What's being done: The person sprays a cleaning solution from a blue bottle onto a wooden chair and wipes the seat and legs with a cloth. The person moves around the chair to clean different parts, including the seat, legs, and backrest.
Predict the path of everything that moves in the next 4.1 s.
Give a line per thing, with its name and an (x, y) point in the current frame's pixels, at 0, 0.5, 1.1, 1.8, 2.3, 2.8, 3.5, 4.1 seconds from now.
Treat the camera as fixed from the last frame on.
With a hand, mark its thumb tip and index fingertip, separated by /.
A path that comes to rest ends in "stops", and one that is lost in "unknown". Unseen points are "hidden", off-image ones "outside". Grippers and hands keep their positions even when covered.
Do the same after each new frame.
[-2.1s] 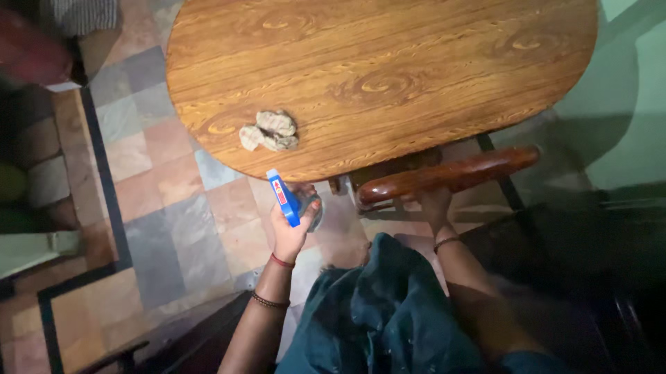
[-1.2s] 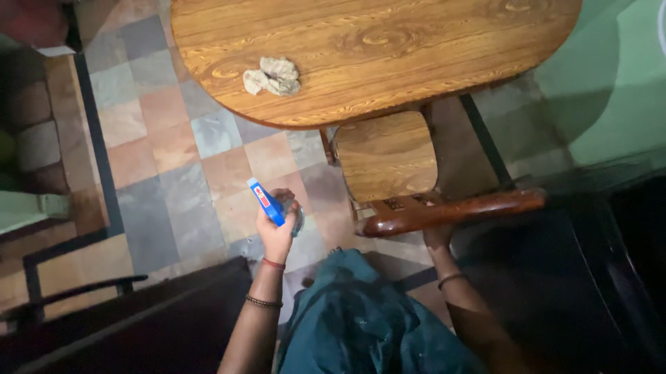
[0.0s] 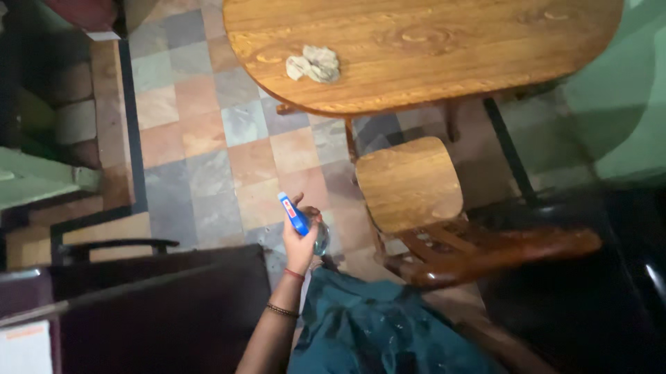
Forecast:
blue spray bottle: (302, 223) (284, 166) (279, 152) (308, 185) (317, 239) (320, 224) (324, 203) (325, 199)
beige cleaning cloth: (314, 64) (314, 64) (335, 83) (353, 223) (347, 253) (376, 215) (379, 170) (399, 142)
left hand: (317, 222)/(300, 197) (302, 164)/(285, 142) (295, 152)/(283, 131) (317, 194)/(317, 176) (322, 251)/(323, 231) (324, 233)/(327, 208) (328, 208)/(335, 190) (335, 203)/(337, 188)
right hand: (439, 268)/(442, 262) (330, 108)/(336, 82) (354, 103)/(350, 90) (357, 228)/(360, 227) (360, 264)/(361, 258) (376, 231)/(383, 226) (372, 190)/(380, 183) (391, 157)/(395, 147)

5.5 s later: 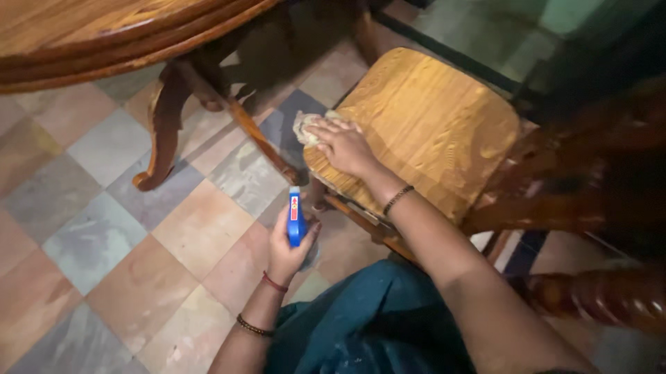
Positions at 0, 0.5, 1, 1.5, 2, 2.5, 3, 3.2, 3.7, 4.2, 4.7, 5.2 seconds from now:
blue spray bottle: (297, 224) (317, 211) (306, 210) (298, 199) (294, 204) (275, 223) (262, 238) (260, 241) (263, 250) (269, 251) (277, 249) (306, 250)
beige cleaning cloth: (312, 127) (462, 102) (373, 174) (337, 178) (340, 178) (347, 245) (325, 207) (340, 215) (338, 191) (325, 189) (340, 204) (334, 184)
left hand: (318, 228)/(300, 198) (336, 215)/(327, 183) (326, 214)/(317, 186) (318, 200)/(311, 174) (314, 203)/(302, 176) (294, 223)/(278, 198) (281, 241)/(271, 220) (278, 243)/(267, 221) (280, 253)/(267, 232) (285, 254)/(270, 231) (291, 255)/(277, 231) (319, 259)/(307, 232)
right hand: (320, 146)/(309, 128) (447, 118)/(472, 93) (372, 204)/(366, 179) (331, 205)/(328, 184) (339, 205)/(341, 186) (347, 264)/(351, 238) (329, 226)/(321, 210) (345, 242)/(344, 232) (338, 202)/(336, 194) (322, 195)/(324, 178) (345, 222)/(342, 202) (332, 198)/(324, 178)

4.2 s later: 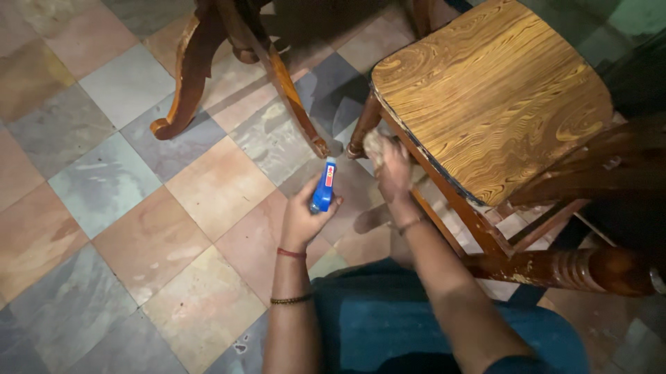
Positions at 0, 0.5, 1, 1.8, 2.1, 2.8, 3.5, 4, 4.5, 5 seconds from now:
blue spray bottle: (323, 194) (332, 193) (364, 199) (379, 200) (380, 199) (382, 202) (375, 212) (371, 209) (362, 205) (361, 207)
beige cleaning cloth: (376, 145) (389, 164) (385, 142) (433, 214) (433, 225) (492, 219) (501, 219) (486, 204) (480, 214) (463, 214)
left hand: (341, 200)/(325, 174) (348, 201)/(334, 175) (378, 210)/(366, 180) (396, 210)/(386, 182) (398, 208)/(391, 180) (401, 213)/(399, 183) (395, 220)/(394, 186) (392, 218)/(391, 185) (381, 216)/(381, 183) (381, 216)/(379, 183)
right hand: (371, 152)/(377, 133) (391, 184)/(392, 162) (380, 157)/(376, 134) (422, 224)/(424, 202) (436, 240)/(440, 216) (476, 251)/(479, 232) (461, 223)/(469, 207) (471, 224)/(492, 205) (471, 228)/(479, 217) (452, 226)/(456, 217)

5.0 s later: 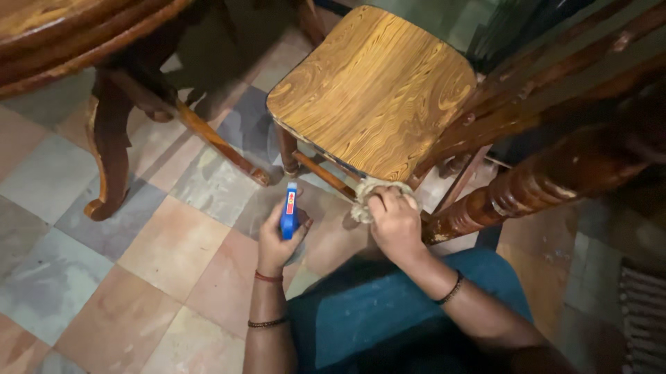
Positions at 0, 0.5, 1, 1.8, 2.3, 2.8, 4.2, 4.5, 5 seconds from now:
blue spray bottle: (289, 220) (289, 220) (289, 225) (297, 223) (316, 226) (318, 225) (328, 229) stops
beige cleaning cloth: (375, 195) (393, 184) (385, 194) (372, 222) (463, 223) (464, 230) (440, 230) (452, 246) (471, 236)
left hand: (310, 222)/(298, 193) (309, 224)/(300, 193) (309, 226)/(301, 197) (317, 219)/(307, 190) (343, 225)/(332, 192) (337, 228)/(334, 197) (350, 233)/(345, 201) stops
right hand: (370, 210)/(369, 201) (387, 203)/(387, 193) (382, 215)/(373, 204) (367, 234)/(369, 233) (457, 234)/(501, 219) (472, 226)/(465, 181) (430, 225)/(470, 198) (459, 230)/(466, 209) (458, 240)/(475, 207)

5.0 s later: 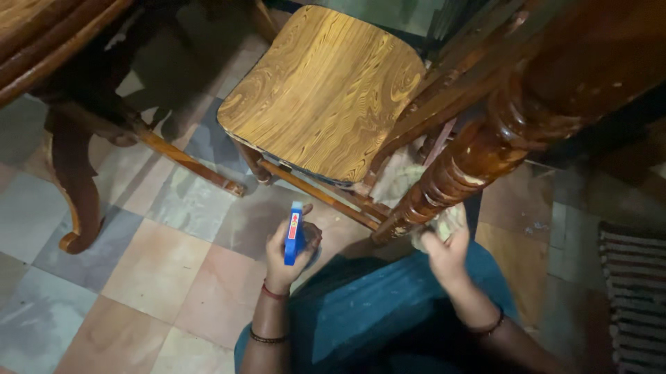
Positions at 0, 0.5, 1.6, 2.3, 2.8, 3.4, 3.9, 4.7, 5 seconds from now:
blue spray bottle: (295, 239) (296, 239) (295, 239) (303, 237) (304, 233) (325, 220) (340, 215) (373, 267) (391, 269)
beige cleaning cloth: (437, 222) (429, 232) (437, 229) (431, 228) (422, 230) (420, 216) (435, 205) (425, 192) (435, 202)
left hand: (315, 239)/(307, 207) (317, 238)/(309, 207) (319, 238)/(310, 208) (325, 238)/(317, 207) (325, 234)/(319, 203) (351, 226)/(351, 197) (371, 222)/(360, 178) (392, 255)/(372, 225) (409, 260)/(390, 230)
right hand: (425, 228)/(438, 193) (405, 244)/(431, 233) (407, 234)/(412, 228) (400, 227)/(404, 223) (418, 231)/(433, 199) (392, 217)/(401, 191) (406, 220)/(414, 173) (401, 205)/(408, 168) (416, 205)/(416, 174)

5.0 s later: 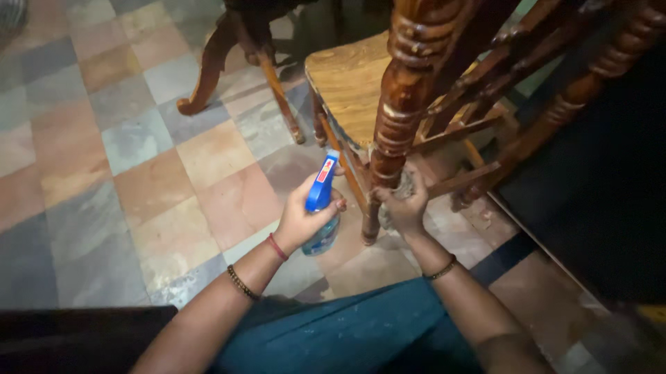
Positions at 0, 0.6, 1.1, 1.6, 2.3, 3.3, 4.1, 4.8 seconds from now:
blue spray bottle: (321, 202) (326, 215) (319, 217) (316, 216) (316, 216) (317, 220) stops
beige cleaning cloth: (399, 194) (386, 207) (405, 179) (371, 200) (384, 172) (378, 192) (394, 211) (403, 190)
left hand: (339, 206)/(340, 174) (346, 221)/(344, 187) (335, 224)/(337, 202) (332, 220)/(332, 191) (335, 225)/(335, 196) (333, 226)/(334, 197) (333, 228)/(334, 200) (337, 231)/(336, 200)
right hand: (381, 185)/(398, 163) (372, 199)/(398, 176) (391, 187)/(387, 149) (353, 204)/(402, 181) (380, 174)/(407, 131) (374, 189)/(403, 153) (386, 212)/(379, 199) (399, 201)/(399, 195)

